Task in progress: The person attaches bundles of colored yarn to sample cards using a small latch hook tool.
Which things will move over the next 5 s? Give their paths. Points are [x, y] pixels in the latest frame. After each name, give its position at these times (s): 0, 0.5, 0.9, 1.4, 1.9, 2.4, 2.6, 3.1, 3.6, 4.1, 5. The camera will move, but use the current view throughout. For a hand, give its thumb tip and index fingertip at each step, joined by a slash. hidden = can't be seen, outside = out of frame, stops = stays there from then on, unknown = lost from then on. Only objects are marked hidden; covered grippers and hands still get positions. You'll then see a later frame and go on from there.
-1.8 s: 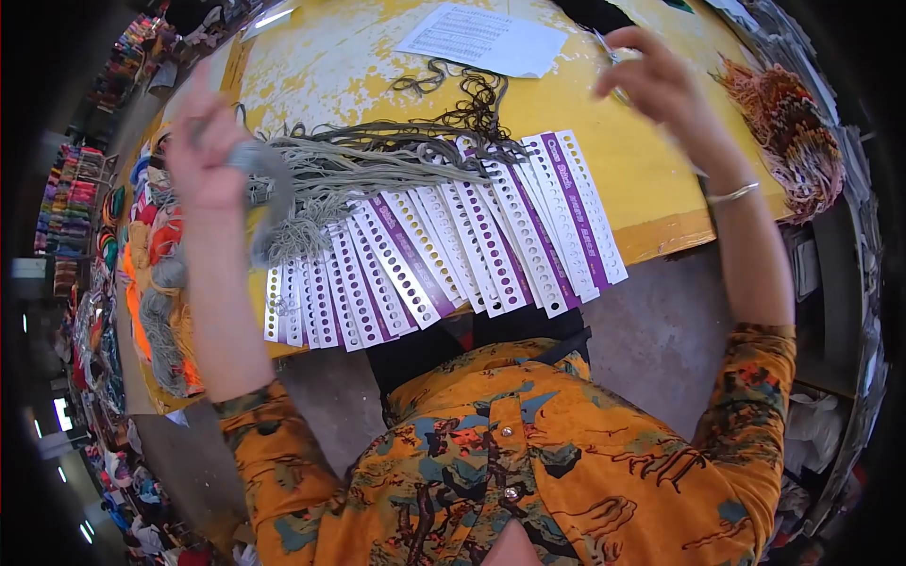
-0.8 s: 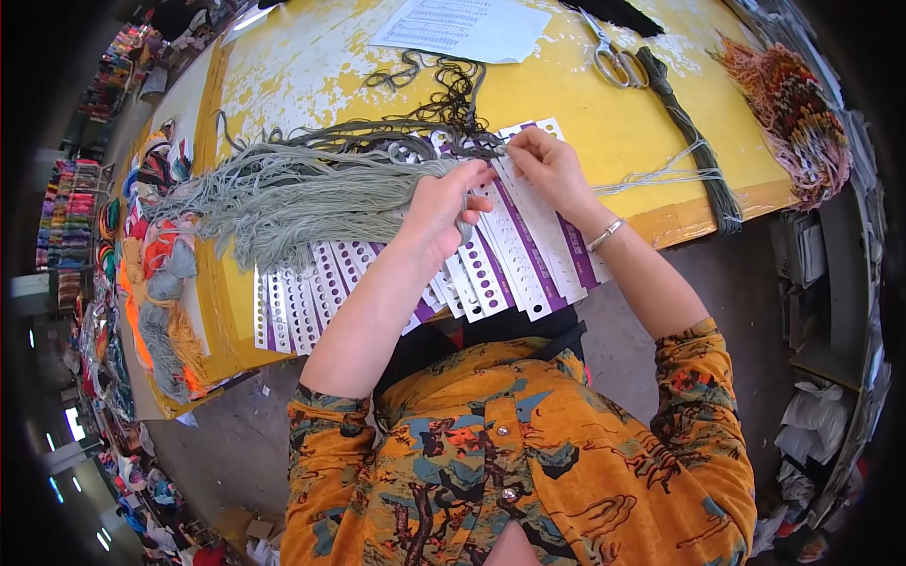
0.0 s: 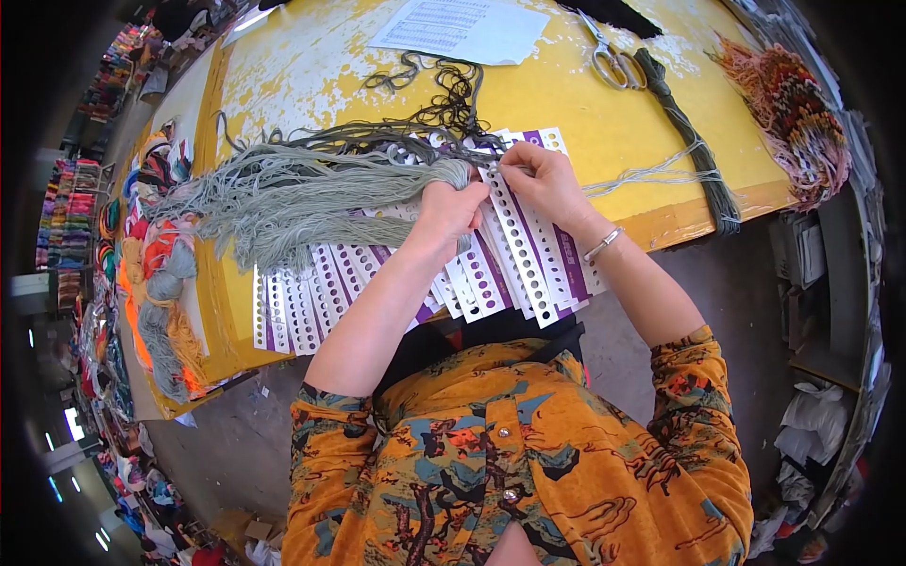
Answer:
grey-green yarn bundle: [351, 198] [338, 195] [341, 190] [337, 195] [350, 187] [359, 167] [274, 199] [261, 198] [284, 213] [288, 212] [295, 214]
white and purple sample card: [527, 243] [527, 241] [525, 246] [521, 253] [520, 249] [523, 251] [520, 251] [501, 250] hidden hidden hidden
thin bunch of grey-green yarn strands: [637, 177] [635, 174] [640, 177] [634, 176] [630, 175] [428, 168] [377, 168] hidden hidden hidden hidden
left hand: [488, 186]/[491, 186] [482, 179]/[490, 178] [474, 182]/[476, 190] [467, 180]/[466, 195] [490, 178]/[491, 186] [350, 147]/[340, 167] [199, 153]/[199, 162] [264, 166]/[298, 139] [322, 191]/[360, 160] [353, 203]/[354, 171] [362, 204]/[356, 172]
right hand: [507, 169]/[506, 168] [503, 175]/[502, 170] [501, 173]/[503, 170] [486, 184]/[497, 174] [487, 164]/[494, 164] [494, 171]/[499, 163] [497, 175]/[498, 163] [473, 172]/[470, 163] [362, 191]/[367, 194] [379, 199]/[379, 199] [385, 199]/[388, 198]

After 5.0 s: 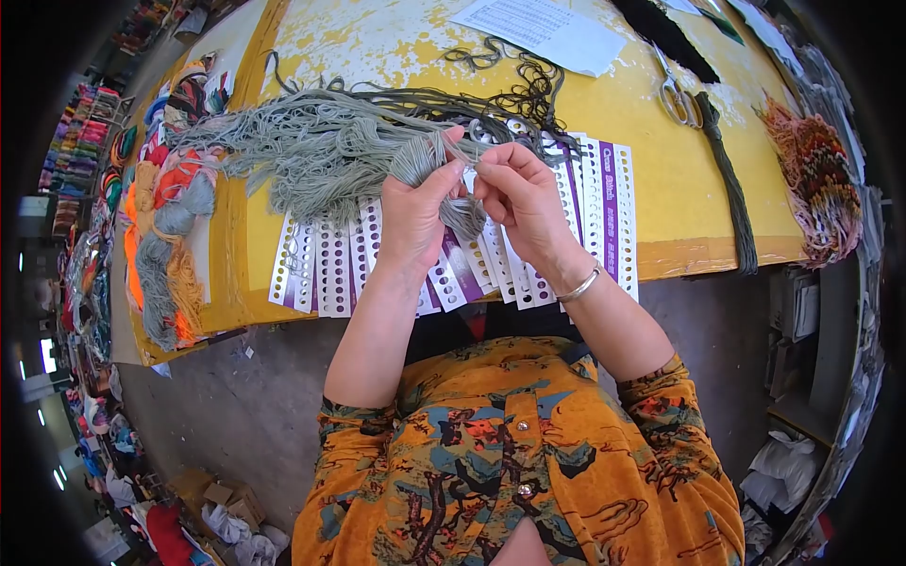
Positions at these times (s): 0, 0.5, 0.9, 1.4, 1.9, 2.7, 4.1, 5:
grey-green yarn bundle: [379, 158] [381, 156] [383, 156] [382, 156] [382, 154] [260, 162] [444, 151] [435, 155]
thin bunch of grey-green yarn strands: hidden hidden hidden hidden [470, 147] [532, 37] [686, 179] [677, 179]
left hand: [460, 165]/[456, 133] [459, 165]/[456, 135] [457, 167]/[457, 136] [430, 144]/[463, 135] [434, 148]/[464, 133] [112, 196]/[111, 204] [577, 160]/[573, 171] [575, 175]/[572, 168]
right hand: [484, 167]/[486, 167] [489, 162]/[492, 164] [486, 167]/[489, 169] [470, 175]/[470, 176] [488, 162]/[493, 165] [734, 30]/[739, 44] [591, 172]/[587, 166] [589, 168]/[587, 165]

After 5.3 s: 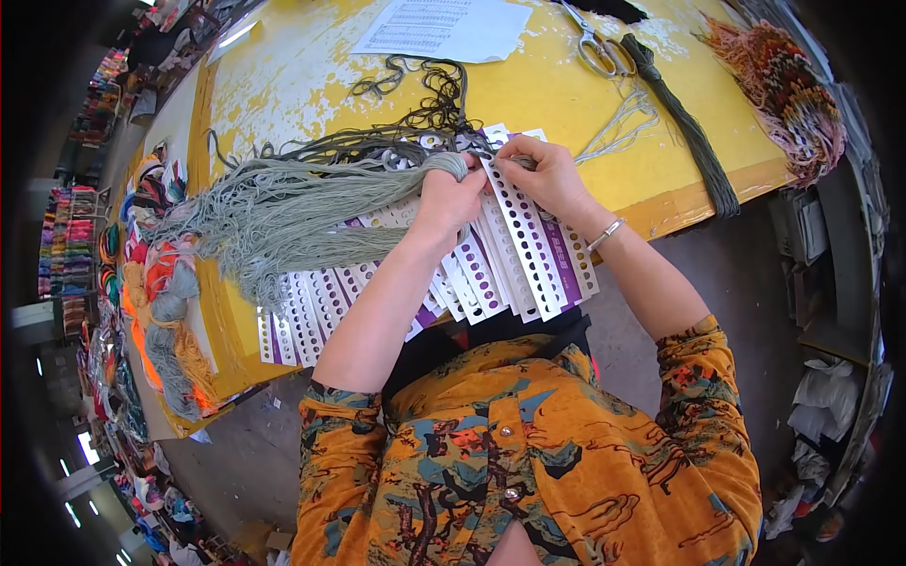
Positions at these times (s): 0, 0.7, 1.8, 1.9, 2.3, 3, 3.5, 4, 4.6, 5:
grey-green yarn bundle: [347, 202] [341, 204] [271, 211] [264, 217] [262, 230] [298, 222] [302, 221] stops
thin bunch of grey-green yarn strands: [606, 140] [602, 144] [381, 177] [377, 179] hidden hidden hidden hidden hidden hidden
left hand: [487, 171]/[496, 169] [484, 173]/[493, 182] [189, 174]/[193, 183] [195, 180]/[203, 180] [280, 184]/[318, 153] [367, 203]/[374, 169] [387, 207]/[377, 171] [387, 209]/[379, 171] [372, 199]/[383, 173] [348, 190]/[387, 168]
right hand: [504, 163]/[504, 161] [484, 172]/[500, 161] [504, 167]/[496, 157] [506, 168]/[497, 157] [473, 157]/[469, 146] [405, 193]/[407, 196] [403, 203]/[405, 206] [408, 203]/[410, 205] [415, 196]/[419, 198] [396, 213]/[400, 212]

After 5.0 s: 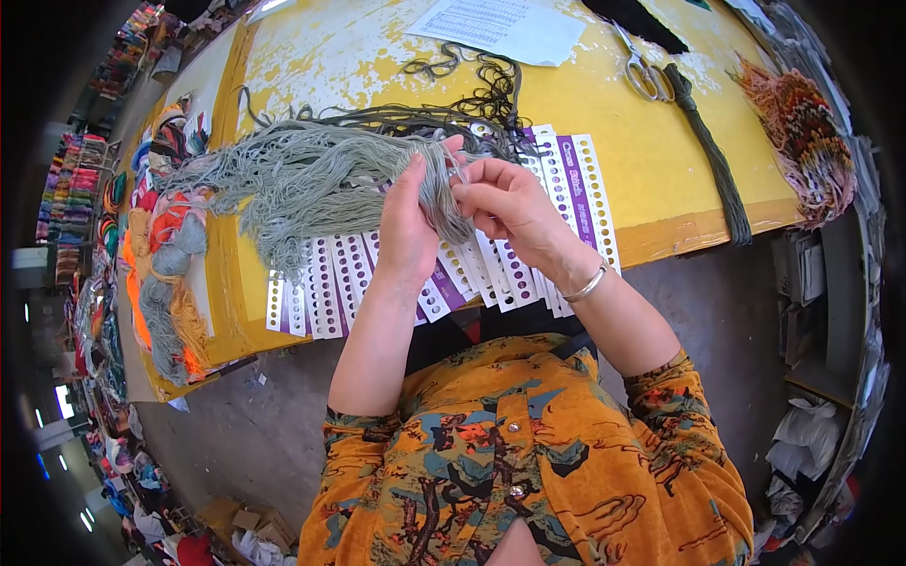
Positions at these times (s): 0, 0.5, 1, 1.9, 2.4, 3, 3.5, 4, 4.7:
grey-green yarn bundle: [361, 175] [362, 175] [354, 173] [244, 268] [361, 176] [387, 175] [402, 174] stops
white and purple sample card: [573, 209] [573, 209] [573, 209] [573, 209] [573, 209] [584, 226] [581, 234] [578, 239] [580, 242]
thin bunch of grey-green yarn strands: hidden [458, 165] [458, 167] [716, 144] [676, 155] [666, 154] [656, 158] [655, 159] [650, 162]
left hand: [414, 154]/[453, 141] [424, 158]/[448, 140] [433, 177]/[450, 146] [99, 256]/[103, 243] [483, 138]/[500, 131] [520, 148]/[534, 158] [539, 165]/[542, 162] [543, 168]/[545, 163] [541, 174]/[540, 182]
right hand: [460, 184]/[462, 185] [465, 192]/[470, 193] [473, 184]/[481, 191] unknown

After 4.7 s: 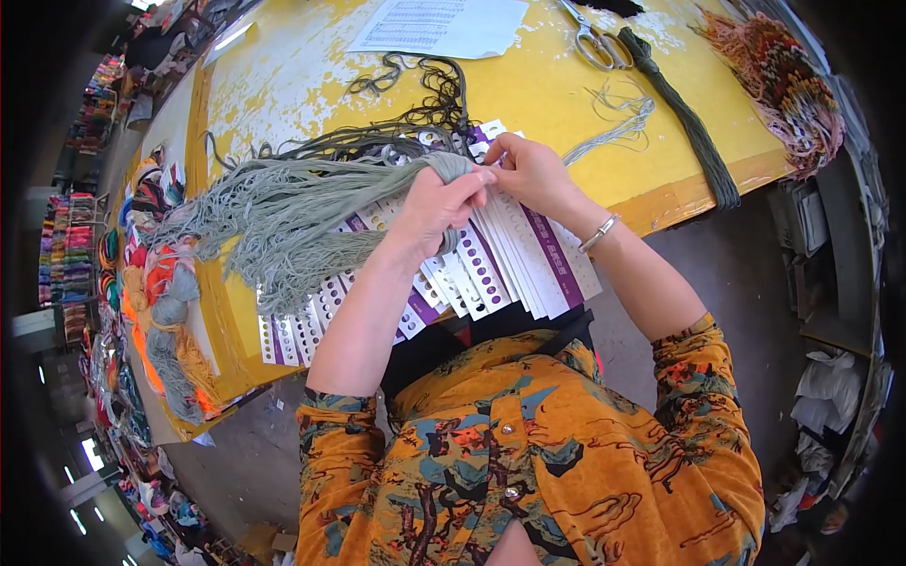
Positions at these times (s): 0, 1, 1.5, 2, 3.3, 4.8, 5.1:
grey-green yarn bundle: [347, 205] [296, 214] [171, 263] hidden [309, 457] [297, 443] [399, 331]
white and purple sample card: [544, 238] [537, 235] [535, 223] stops
thin bunch of grey-green yarn strands: [606, 139] [388, 171] hidden hidden hidden hidden hidden
left hand: [486, 176]/[488, 184] [224, 166]/[216, 187] unknown
right hand: [488, 171]/[496, 163] [504, 153]/[498, 144] [487, 157]/[489, 148] unknown

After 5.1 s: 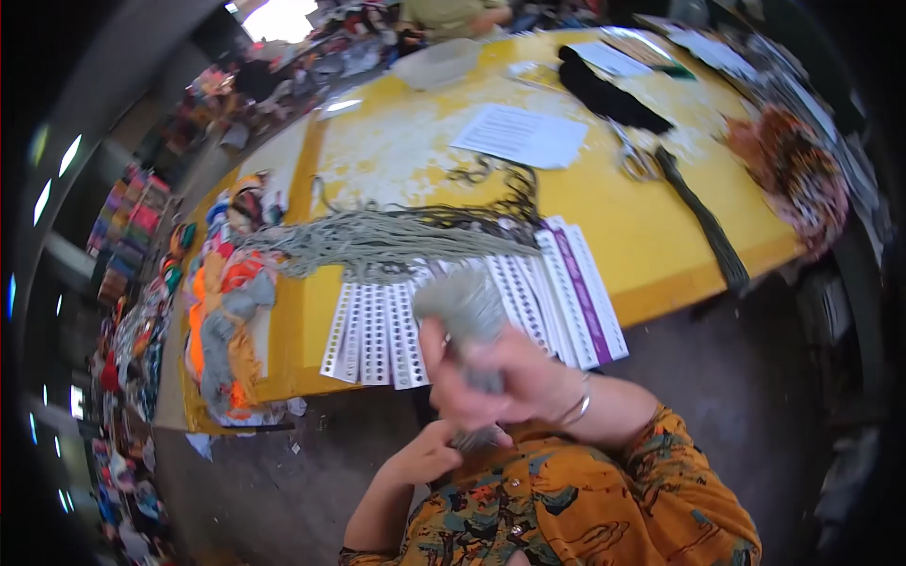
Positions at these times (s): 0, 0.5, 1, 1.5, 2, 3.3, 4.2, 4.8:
grey-green yarn bundle: [470, 340] [764, 322] [682, 223] [629, 237] stops
thick grey yarn skein: [224, 328] [224, 328] [224, 328] [224, 328] [224, 329] [157, 354] [289, 332] [302, 336]
left hand: [463, 452]/[499, 430] [650, 445]/[661, 423] [626, 357]/[638, 348] [404, 317]/[417, 304] [234, 315]/[237, 318] [146, 363]/[139, 361] [272, 332]/[261, 327] [233, 318]/[215, 316]
right hand: [475, 347]/[441, 365] [847, 224]/[833, 208] [707, 191]/[718, 183] [676, 198]/[686, 177] [677, 191]/[687, 174] [607, 208]/[611, 188] [312, 292]/[303, 278] [313, 265]/[305, 246]

